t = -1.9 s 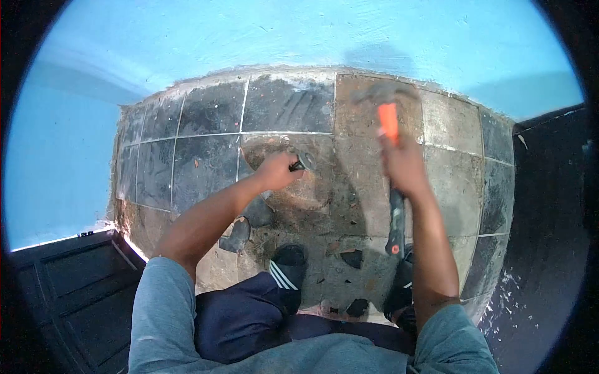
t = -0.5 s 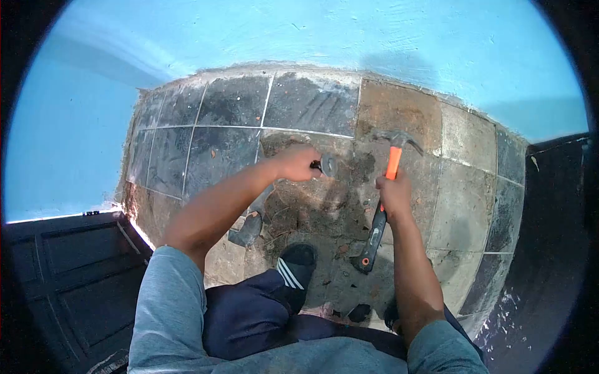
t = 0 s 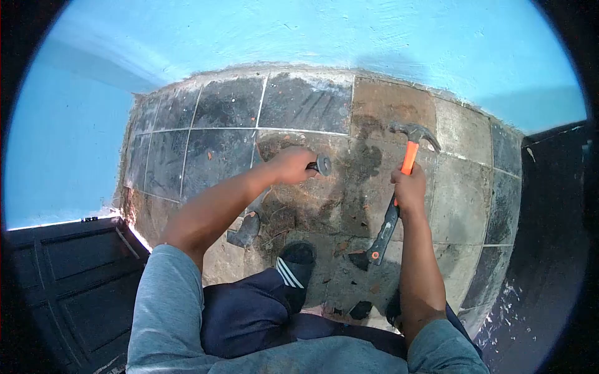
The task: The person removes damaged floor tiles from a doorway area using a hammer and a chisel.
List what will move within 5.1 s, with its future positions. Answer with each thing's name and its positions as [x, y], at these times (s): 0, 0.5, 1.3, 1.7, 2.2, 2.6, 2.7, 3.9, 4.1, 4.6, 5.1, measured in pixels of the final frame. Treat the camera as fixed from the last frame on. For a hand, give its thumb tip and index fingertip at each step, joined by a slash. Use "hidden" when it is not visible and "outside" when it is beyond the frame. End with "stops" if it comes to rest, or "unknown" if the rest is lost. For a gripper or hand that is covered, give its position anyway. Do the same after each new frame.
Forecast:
claw hammer with orange and black handle: [402, 182] [410, 182] [363, 204] [361, 205] [350, 207] [353, 206] [358, 202] [374, 165] [367, 175] [377, 178] [360, 170]
chisel with round hand guard: [314, 165] [311, 159] [315, 164] [310, 151] [302, 130] [303, 137] [303, 136] [310, 134] [311, 136] [302, 127] [308, 140]
left hand: [317, 176]/[312, 167] [317, 169]/[310, 160] [318, 175]/[313, 165] [315, 161]/[315, 152] [311, 138]/[311, 132] [311, 143]/[310, 137] [312, 143]/[311, 136] [316, 142]/[305, 137] [316, 143]/[307, 137] [308, 136]/[302, 132] [309, 153]/[304, 146]
right hand: [396, 173]/[399, 168] [405, 175]/[408, 173] [357, 200]/[361, 194] [351, 212]/[349, 213] [329, 229]/[325, 233] [343, 209]/[340, 213] [350, 202]/[348, 206] [368, 156]/[374, 160] [359, 167]/[359, 175] [368, 169]/[368, 168] [356, 175]/[364, 153]

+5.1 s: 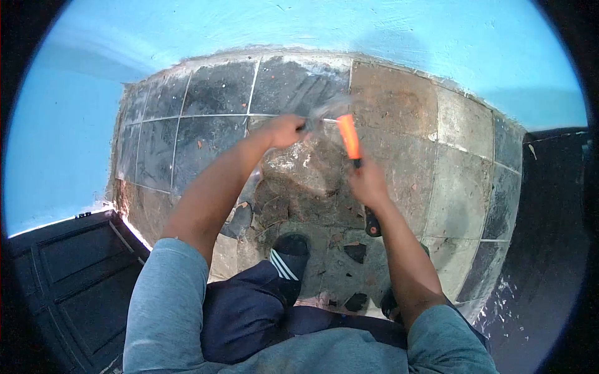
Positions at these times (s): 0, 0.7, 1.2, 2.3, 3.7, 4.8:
claw hammer with orange and black handle: [357, 161] [392, 155] [400, 163] [394, 163] [446, 117] [383, 145]
chisel with round hand guard: [302, 127] [267, 131] [273, 116] [288, 115] stops
left hand: [302, 141]/[297, 134] [275, 139]/[274, 131] [284, 123]/[286, 115] [295, 123]/[290, 114] [299, 119]/[288, 116] [300, 119]/[291, 115]
right hand: [353, 166]/[362, 142] [383, 157]/[394, 136] [391, 165]/[401, 145] [384, 164]/[394, 148] [426, 125]/[428, 132] [372, 158]/[377, 159]

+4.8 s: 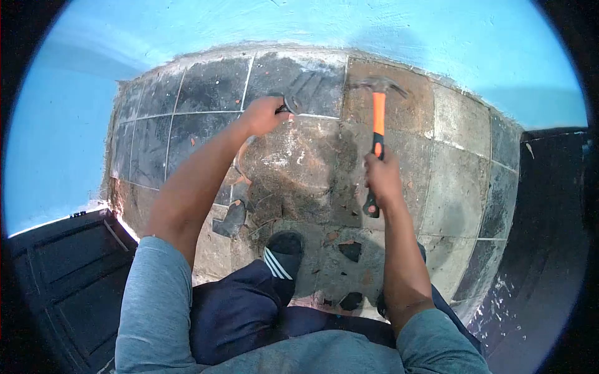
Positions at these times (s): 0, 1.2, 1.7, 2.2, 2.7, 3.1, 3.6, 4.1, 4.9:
claw hammer with orange and black handle: [378, 142] [413, 116] [377, 154] [372, 151] [371, 148] [371, 148] [376, 147] [361, 102] [336, 138]
chisel with round hand guard: [283, 108] [274, 109] [283, 122] [301, 195] [212, 158] [235, 157] [265, 137] [256, 134] [262, 135]
left hand: [293, 116]/[284, 111] [284, 117]/[278, 111] [288, 132]/[287, 122] [292, 200]/[304, 185] [224, 155]/[219, 147] [242, 163]/[239, 155] [273, 143]/[266, 135] [268, 137]/[258, 135] [272, 140]/[259, 141]
right hand: [367, 155]/[372, 156] [389, 132]/[387, 135] [372, 156]/[369, 164] [373, 153]/[367, 155] [375, 145]/[368, 150] [372, 146]/[364, 150] [370, 140]/[368, 145] [347, 104]/[356, 94] [330, 141]/[334, 124]

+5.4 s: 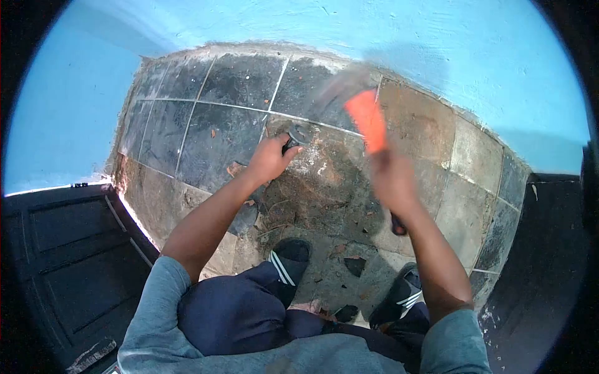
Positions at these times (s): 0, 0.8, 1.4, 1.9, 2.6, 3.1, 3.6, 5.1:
claw hammer with orange and black handle: [377, 148] [389, 182] [386, 182] [384, 192] [384, 205] [415, 231] [429, 218] [430, 165]
chisel with round hand guard: [290, 142] [287, 151] [300, 170] [313, 201] [314, 189] [316, 189] [301, 189] [285, 135]
left hand: [301, 149]/[287, 147] [297, 156]/[285, 154] [306, 180]/[309, 166] [314, 212]/[318, 202] [319, 200]/[318, 188] [319, 197]/[320, 185] [302, 201]/[309, 187] [292, 146]/[284, 139]
right hand: [375, 155]/[382, 141] [384, 174]/[382, 175] [381, 173]/[379, 176] [379, 184]/[377, 187] [379, 202]/[377, 201] [406, 227]/[412, 224] [423, 215]/[425, 212] [420, 154]/[423, 154]

